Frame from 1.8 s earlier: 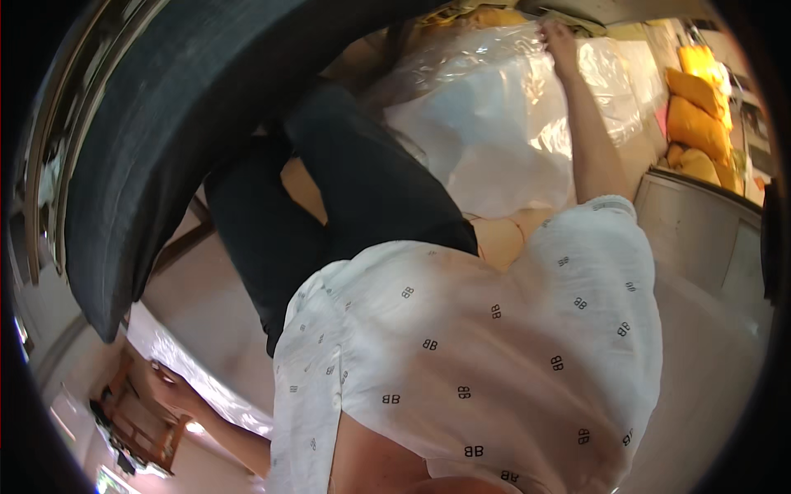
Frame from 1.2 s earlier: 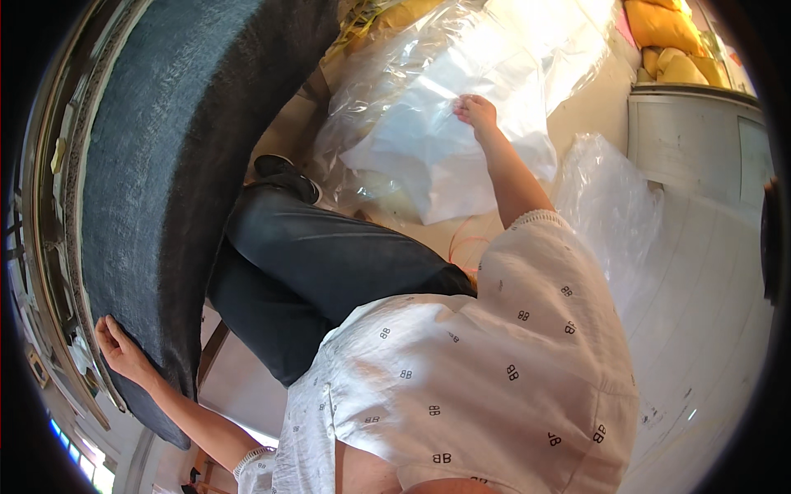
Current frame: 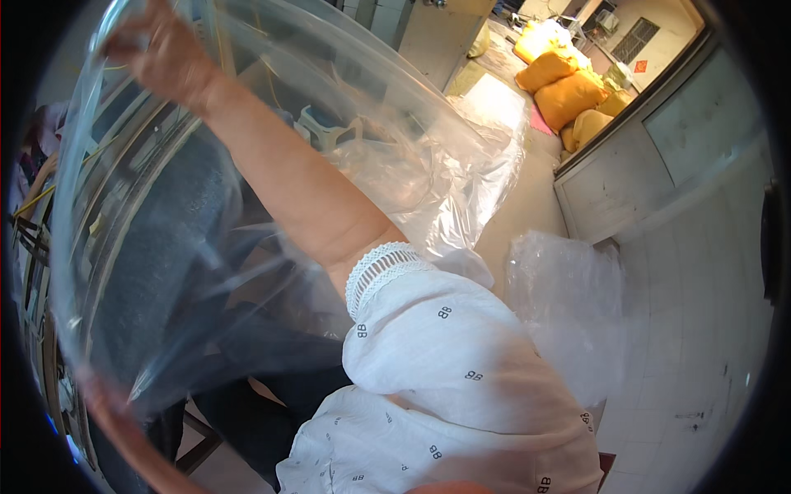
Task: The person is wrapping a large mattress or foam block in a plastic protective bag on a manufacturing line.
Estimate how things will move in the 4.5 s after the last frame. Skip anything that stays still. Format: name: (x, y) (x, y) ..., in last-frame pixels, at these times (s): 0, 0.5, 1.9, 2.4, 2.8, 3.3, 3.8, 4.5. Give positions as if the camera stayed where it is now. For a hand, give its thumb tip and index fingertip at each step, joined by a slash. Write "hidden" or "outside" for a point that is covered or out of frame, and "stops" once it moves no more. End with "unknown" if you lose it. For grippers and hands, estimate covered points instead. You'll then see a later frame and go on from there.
clear plastic sheet: (284, 198) (229, 333) (166, 417) (187, 372) (178, 384) outside stops
left hand: (92, 394)/(84, 377) (107, 459)/(89, 452) (133, 473)/(123, 480) outside outside outside outside outside
right hand: (118, 74)/(110, 51) (234, 142)/(238, 124) (249, 91)/(260, 81) (213, 131)/(211, 118) (196, 167)/(192, 150) (72, 344)/(68, 326) outside outside

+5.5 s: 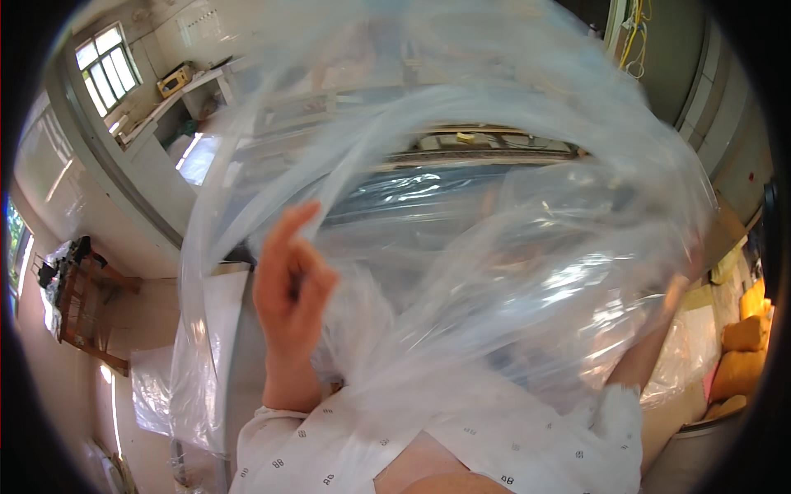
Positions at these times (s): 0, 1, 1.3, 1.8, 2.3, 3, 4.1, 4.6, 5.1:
clear plastic sheet: (433, 198) (433, 198) (433, 198) (433, 198) (433, 198) (368, 197) (464, 221) (473, 238) (486, 224)
translucent plastic sheet: (457, 210) (501, 284) (423, 284) (379, 273) (361, 249) (350, 265) (424, 281) (466, 256) (470, 263)
left hand: (331, 266)/(315, 226) (459, 261)/(471, 221) (268, 280)/(275, 260) (254, 250)/(254, 249) (278, 202)/(265, 213) (259, 217)/(252, 220) (206, 227)/(200, 225) (199, 229)/(194, 232) (196, 230)/(190, 233)
right hand: (688, 245)/(681, 231) (564, 226)/(563, 221) (624, 190)/(621, 188) (529, 202)/(540, 208) (529, 213)/(537, 215) (568, 268)/(565, 263) (600, 306)/(598, 302) (586, 186)/(585, 186) (576, 185)/(577, 192)

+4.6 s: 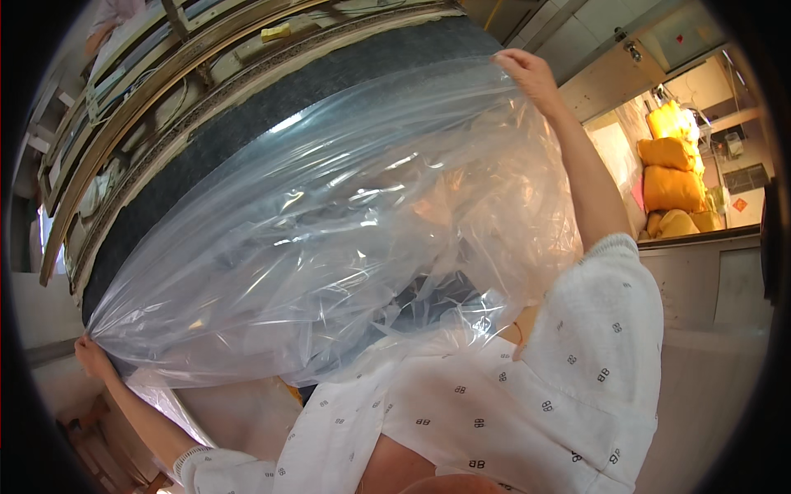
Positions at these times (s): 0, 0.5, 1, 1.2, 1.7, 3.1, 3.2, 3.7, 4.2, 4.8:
clear plastic sheet: (358, 222) (360, 219) (351, 232) (357, 238) (288, 225) (288, 213) (289, 211) (299, 199) (342, 207) (361, 238)
translucent plastic sheet: (358, 247) (358, 238) (343, 252) (349, 257) (282, 232) (261, 211) (262, 207) (295, 193) (347, 199) (390, 252)
left hand: (81, 340)/(81, 344) (81, 341)/(80, 347) (70, 387)/(71, 382) (83, 410)/(80, 401) (70, 360)/(71, 348) (69, 312)/(73, 308) (69, 315)/(73, 310) (70, 300)/(73, 300) (111, 194)/(99, 175) (117, 317)/(116, 309)
right hand: (502, 60)/(498, 57) (485, 58)/(486, 66) (460, 70)/(462, 68) (455, 65)/(459, 64) outside outside/(466, 1) outside (454, 2)/(456, 9) (479, 44)/(482, 55) (465, 109)/(462, 107)

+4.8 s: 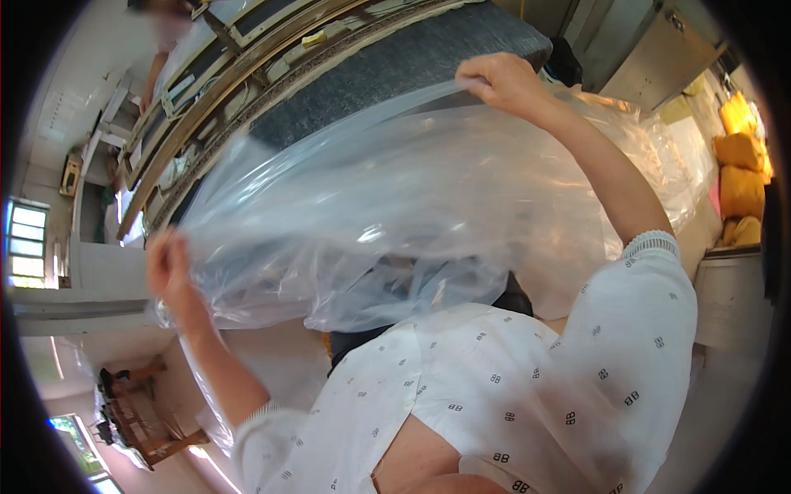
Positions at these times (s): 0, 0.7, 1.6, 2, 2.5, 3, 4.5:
clear plastic sheet: (395, 210) (424, 262) (395, 197) (326, 221) (350, 223) (345, 241) (361, 261)
translucent plastic sheet: (395, 210) (397, 282) (401, 265) (321, 297) (336, 296) (299, 299) (375, 281)
left hand: (174, 246)/(175, 241) (149, 262)/(150, 263) (154, 319)/(159, 328) (161, 249)/(161, 254) (161, 240)/(164, 244) (164, 237)/(159, 242) (155, 242)/(153, 248)
right hand: (476, 83)/(474, 82) (653, 253)/(657, 242) (484, 30)/(483, 19) (477, 2)/outside (211, 329)/(198, 313) (442, 105)/(467, 102) (570, 310)/(563, 299)

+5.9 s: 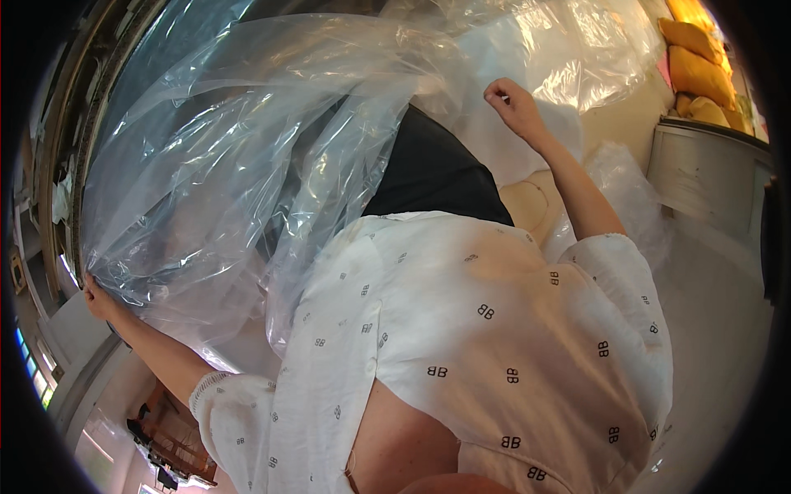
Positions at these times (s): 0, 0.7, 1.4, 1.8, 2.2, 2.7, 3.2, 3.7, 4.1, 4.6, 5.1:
clear plastic sheet: (260, 161) (247, 156) (258, 76) (267, 94) (194, 105) (230, 83) (226, 78) (220, 80) (226, 94) (209, 145) (216, 235)
translucent plastic sheet: (272, 185) (251, 182) (252, 106) (261, 118) (194, 105) (230, 83) (226, 78) (220, 80) (226, 94) (209, 145) (216, 235)
left hand: (88, 272)/(91, 280) (89, 276)/(93, 283) (112, 354)/(110, 353) (150, 399)/(148, 394) (108, 377)/(106, 370) (85, 286)/(87, 286) (87, 298)/(92, 300) (89, 307)/(92, 302) (104, 377)/(106, 379) (142, 19)/(127, 18) (157, 491)/(154, 486)
right hand: (488, 99)/(490, 95) (491, 76)/(494, 72) outside outside unknown

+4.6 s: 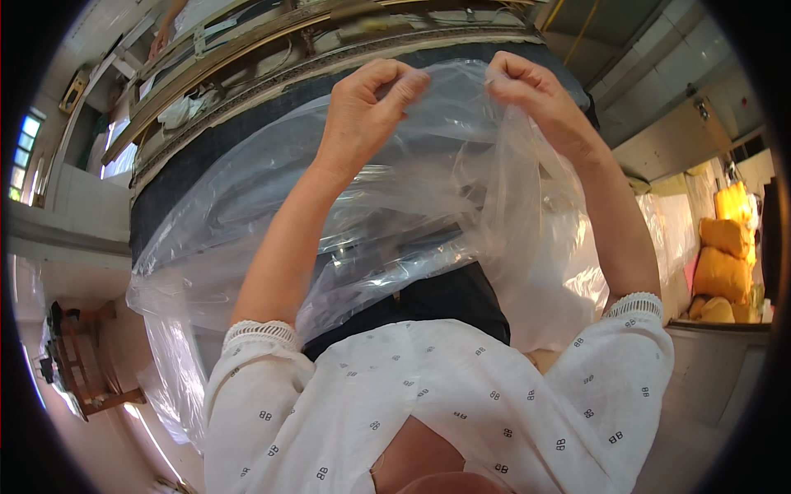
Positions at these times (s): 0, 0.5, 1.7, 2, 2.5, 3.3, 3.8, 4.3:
clear plastic sheet: (383, 210) (338, 265) (440, 199) (431, 199) (352, 221) (374, 222) (389, 215) (397, 205)
translucent plastic sheet: (383, 210) (338, 265) (411, 227) (417, 240) (326, 269) (364, 235) (363, 233) (376, 220)
left hand: (401, 87)/(391, 72) (59, 368)/(59, 361) (149, 228)/(149, 236) (141, 229)/(146, 237) (175, 156)/(174, 165) (190, 159)/(186, 160) (173, 195)/(172, 196) (169, 195)/(168, 198)
right hand: (505, 80)/(510, 95) (464, 191)/(476, 182) (558, 91)/(560, 76) (543, 72)/(550, 60) (505, 23)/(504, 12) (582, 178)/(567, 179) (563, 166)/(546, 154) (520, 144)/(515, 147)

